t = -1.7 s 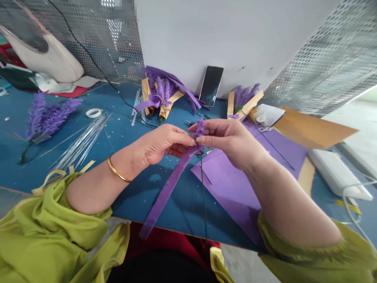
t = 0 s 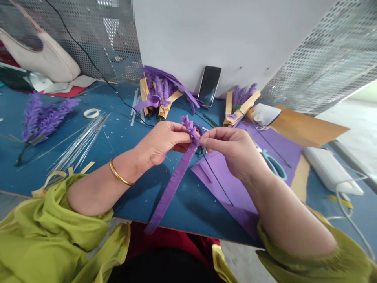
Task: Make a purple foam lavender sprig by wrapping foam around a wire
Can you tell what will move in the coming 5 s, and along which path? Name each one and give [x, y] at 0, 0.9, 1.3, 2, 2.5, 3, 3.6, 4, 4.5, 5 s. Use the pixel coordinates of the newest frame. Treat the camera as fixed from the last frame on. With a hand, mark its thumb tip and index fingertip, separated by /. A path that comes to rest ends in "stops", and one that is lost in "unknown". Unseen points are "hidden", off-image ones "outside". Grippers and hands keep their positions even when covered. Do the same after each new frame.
left hand: [199, 139]/[199, 137] [199, 138]/[196, 143] [200, 137]/[197, 142] [199, 136]/[198, 142] [202, 134]/[197, 142] [203, 136]/[199, 140] [200, 136]/[200, 135] [202, 137]/[204, 132] [204, 137]/[206, 128] [205, 133]/[205, 128]

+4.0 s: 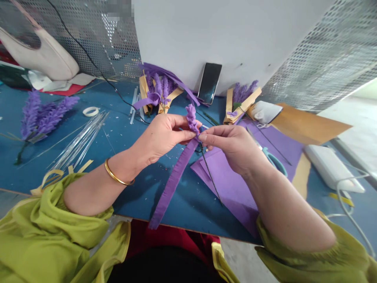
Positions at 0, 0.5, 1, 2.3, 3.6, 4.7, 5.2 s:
purple foam lavender sprig on wire: [197, 136] [199, 135] [201, 132] [197, 133] [191, 120] [189, 124] [188, 125]
left hand: [201, 134]/[203, 130] [204, 134]/[206, 125] [205, 130]/[204, 125] [197, 134]/[199, 138] [194, 116]/[192, 127] [198, 125]/[194, 126] [196, 121]/[194, 129]
right hand: [198, 136]/[202, 140] [199, 138]/[202, 145] [202, 133]/[206, 140] [206, 135]/[200, 140] [198, 136]/[198, 140] [196, 140]/[197, 144] [194, 141]/[196, 146]

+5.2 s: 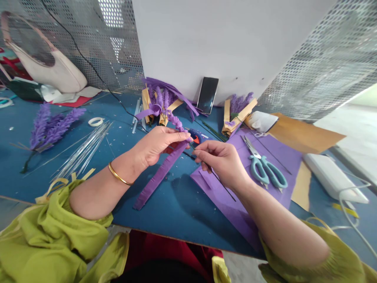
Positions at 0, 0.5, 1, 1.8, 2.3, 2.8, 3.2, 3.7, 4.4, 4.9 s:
purple foam lavender sprig on wire: [187, 136] [184, 133] [183, 133] [174, 125] stops
blue hot glue gun: [198, 138] [198, 138] [205, 137] [202, 133] [192, 145] [193, 146] [193, 148] [192, 150] [189, 155] [192, 154]
left hand: [194, 132]/[193, 139] [190, 129]/[187, 134] [191, 129]/[187, 133] [182, 121]/[178, 125] stops
right hand: [193, 151]/[195, 156] [200, 139]/[209, 154] [205, 140]/[208, 145] [205, 148]/[204, 139] [198, 154]/[201, 146] [197, 156]/[201, 147] [195, 158]/[201, 148] [194, 160]/[199, 150] [192, 164]/[197, 155] [194, 161]/[199, 153]

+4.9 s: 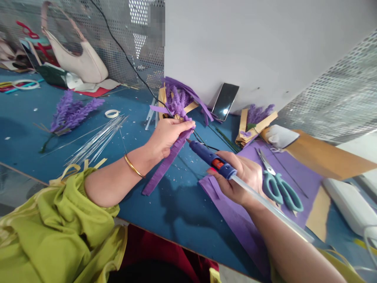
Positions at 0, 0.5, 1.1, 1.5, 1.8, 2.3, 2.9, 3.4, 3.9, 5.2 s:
purple foam lavender sprig on wire: [191, 125] [192, 126] [191, 125] [186, 123] [197, 134] [213, 145] [217, 149] [219, 147] [215, 144] [212, 148]
blue hot glue gun: [214, 160] [218, 158] [212, 164] [260, 141] [232, 147] [215, 165] stops
left hand: [202, 122]/[196, 127] [202, 123]/[197, 127] [200, 122]/[196, 126] [192, 118]/[190, 121] [204, 129]/[201, 132] [222, 148]/[219, 151] [223, 152]/[216, 158] [217, 150]/[218, 154] [211, 144]/[213, 149] [214, 158]/[211, 156]
right hand: [209, 167]/[215, 160] [209, 167]/[217, 160] [209, 169]/[213, 164] [250, 148]/[235, 146] [223, 144]/[220, 150] [220, 139]/[210, 137] [216, 143]/[213, 141] [218, 142]/[217, 141] [214, 136]/[216, 136] [199, 144]/[218, 146]

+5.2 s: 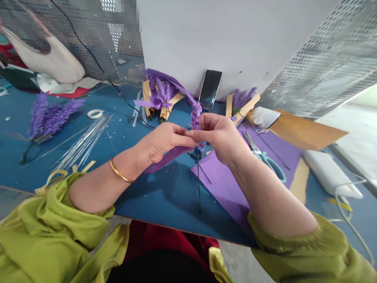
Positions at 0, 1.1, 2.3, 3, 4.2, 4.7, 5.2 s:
left hand: [199, 145]/[197, 143] [197, 134]/[192, 134] [197, 137]/[196, 140] [199, 135]/[198, 139] [199, 137]/[196, 140] [199, 135]/[195, 138] [194, 133]/[193, 137]
right hand: [183, 132]/[201, 132] [198, 134]/[199, 133] [204, 137]/[200, 142] [209, 129]/[205, 128] [199, 136]/[202, 140] [205, 135]/[202, 140] [201, 134]/[195, 139]

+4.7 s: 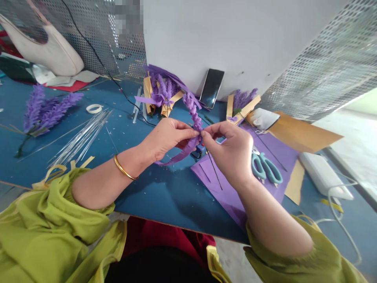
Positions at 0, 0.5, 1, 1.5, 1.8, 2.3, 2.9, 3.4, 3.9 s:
right hand: [207, 133]/[205, 138] [204, 133]/[197, 137] [212, 127]/[205, 131] [204, 134]/[203, 137] [203, 137]/[203, 140] [203, 136]/[204, 140] [201, 136]/[201, 140] stops

